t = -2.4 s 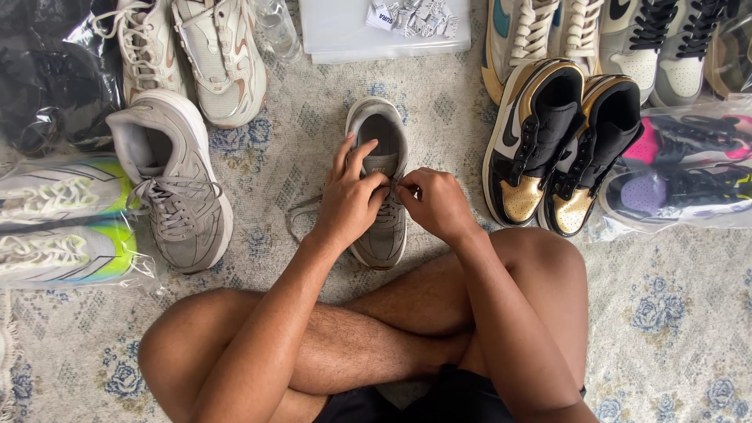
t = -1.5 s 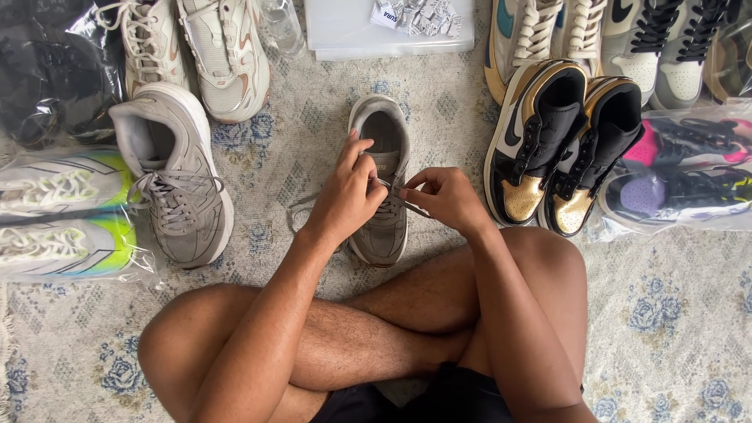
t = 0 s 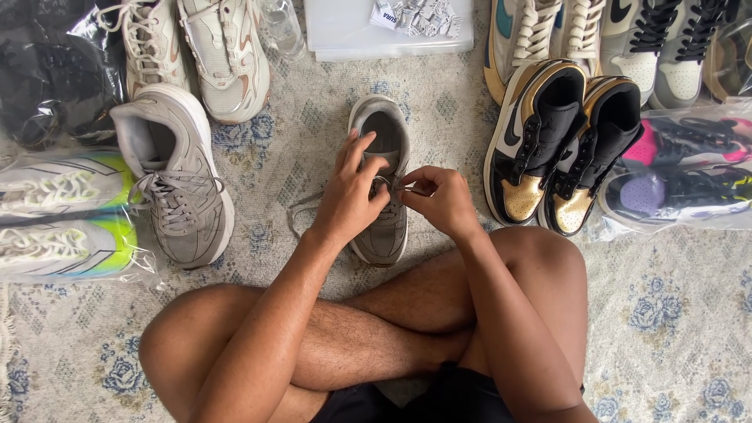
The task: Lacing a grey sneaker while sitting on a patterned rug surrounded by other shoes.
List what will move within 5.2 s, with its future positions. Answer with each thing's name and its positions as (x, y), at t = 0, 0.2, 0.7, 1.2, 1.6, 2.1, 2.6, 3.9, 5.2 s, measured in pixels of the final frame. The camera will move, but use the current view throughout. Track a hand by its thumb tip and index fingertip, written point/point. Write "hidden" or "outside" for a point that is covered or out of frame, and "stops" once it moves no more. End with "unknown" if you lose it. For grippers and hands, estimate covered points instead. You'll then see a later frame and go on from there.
left hand: (380, 185)/(381, 170) (384, 188)/(385, 181) (385, 187)/(384, 185) (380, 182)/(376, 183) (376, 184)/(372, 185) (383, 184)/(381, 182) (379, 188)/(373, 186) (387, 187)/(387, 184) (377, 177)/(378, 173)
right hand: (400, 199)/(404, 185) (400, 196)/(403, 188) (399, 186)/(397, 196) (400, 193)/(399, 191) (399, 187)/(400, 197) (418, 177)/(416, 164) (416, 183)/(414, 172) (405, 194)/(404, 191) (415, 207)/(403, 191)

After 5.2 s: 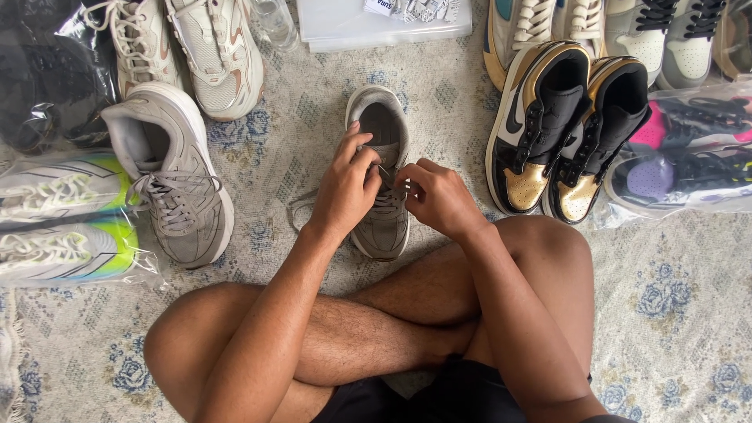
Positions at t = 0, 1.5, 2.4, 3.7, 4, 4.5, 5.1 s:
left hand: (373, 170)/(373, 166) (374, 174)/(372, 174) (385, 181)/(382, 177) (381, 180)/(382, 176) stops
right hand: (412, 199)/(400, 183) (408, 177)/(410, 183) (416, 166)/(408, 177) (404, 183)/(409, 161) (411, 179)/(410, 157) (405, 184)/(403, 162) (402, 184)/(403, 167)

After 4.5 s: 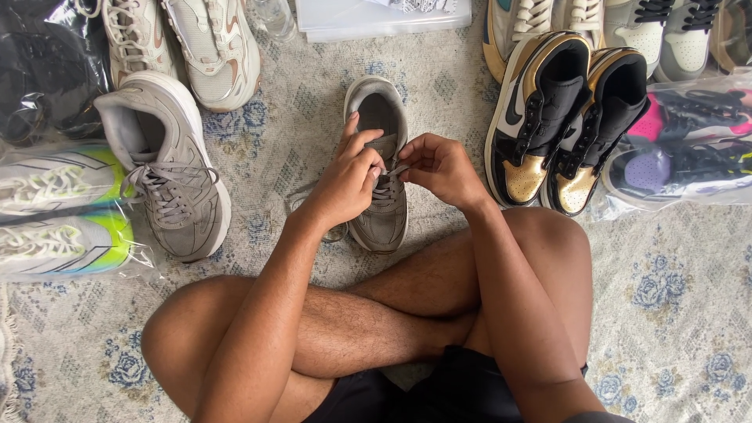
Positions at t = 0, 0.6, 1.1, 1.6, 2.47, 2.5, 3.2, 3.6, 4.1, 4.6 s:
grey shoelace: (389, 175) (386, 175) (386, 172) (385, 171) (388, 172) (388, 172) (384, 174) (384, 192) (385, 191) (381, 211)
left hand: (375, 170)/(377, 173) (375, 173)/(378, 173) (373, 169)/(377, 172) (371, 164)/(376, 172) (385, 171)/(378, 167) (386, 171)/(378, 168) (380, 162)/(372, 177) (373, 191)/(366, 196) (375, 189)/(371, 190) (375, 197)/(380, 199)
right hand: (404, 178)/(402, 155) (401, 177)/(402, 160) (404, 177)/(400, 165) (412, 169)/(397, 155) (408, 169)/(393, 155) (408, 168)/(393, 155) (401, 184)/(386, 166) (398, 189)/(400, 195) (396, 186)/(397, 194) (391, 189)/(383, 208)

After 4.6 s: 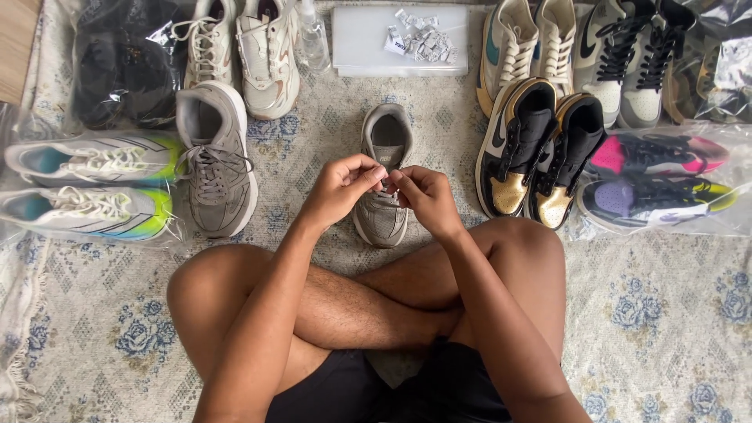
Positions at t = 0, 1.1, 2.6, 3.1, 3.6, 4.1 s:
grey shoelace: (385, 186) (394, 138) (423, 114) (421, 114) (424, 103) (417, 144)
left hand: (382, 170)/(385, 174) (393, 103)/(411, 86) (446, 34)/(457, 3) (444, 27)/outside (460, 28)/(459, 1) (435, 113)/(432, 104)
right hand: (394, 170)/(387, 187) (440, 91)/(416, 101) (497, 24)/(464, 33) (507, 19)/(476, 18) (506, 17)/outside (437, 103)/(422, 94)

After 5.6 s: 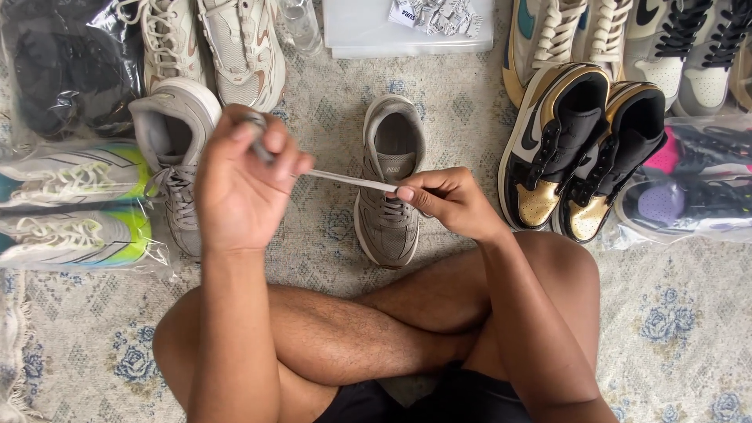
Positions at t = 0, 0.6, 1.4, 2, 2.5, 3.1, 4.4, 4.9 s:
grey shoelace: (358, 182) (333, 225) (396, 198) (398, 183) (395, 159) (389, 154) (397, 130) (388, 112)
left hand: (244, 130)/(248, 127) (279, 125)/(269, 120) (389, 208)/(377, 216) (400, 157)/(399, 171) (379, 106)/(394, 92) (382, 115)/(365, 69) (372, 116)/(363, 110) (404, 158)/(394, 154)
right hand: (405, 193)/(400, 205) (353, 256)/(350, 250) (410, 195)/(419, 206) (411, 186)/(416, 206) (411, 198)/(415, 202) (398, 187)/(408, 173) (413, 76)/(406, 96) (378, 75)/(394, 47)

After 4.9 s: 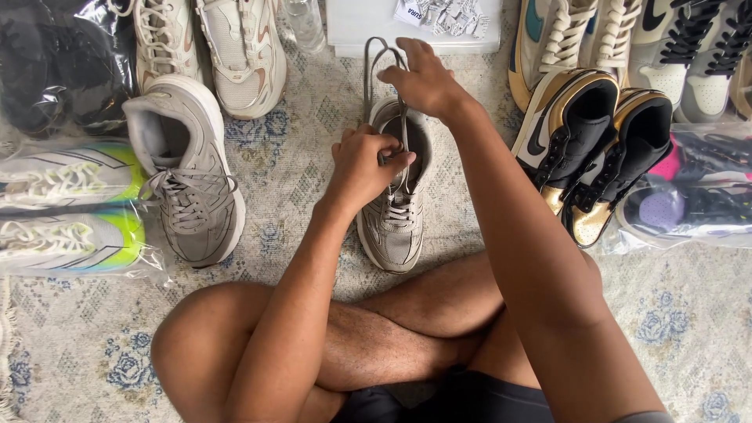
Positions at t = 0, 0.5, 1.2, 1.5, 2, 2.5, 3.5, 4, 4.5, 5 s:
grey shoelace: (394, 112) (405, 136) (410, 129) stops
left hand: (410, 160)/(400, 155) (396, 196)/(391, 192) (381, 191)/(385, 182) (386, 193)/(383, 189) (384, 192)/(379, 187) (388, 186)/(378, 181) (390, 184)/(383, 182) (409, 206)/(371, 138) (424, 209)/(364, 161) (426, 208)/(366, 159)
right hand: (384, 73)/(401, 41) (418, 199)/(420, 194) (411, 193)/(422, 182) (416, 192)/(424, 187) (414, 193)/(424, 188) (403, 188)/(420, 179) (404, 183)/(413, 182) (402, 180)/(399, 137) (399, 176)/(389, 147) (398, 189)/(381, 148)

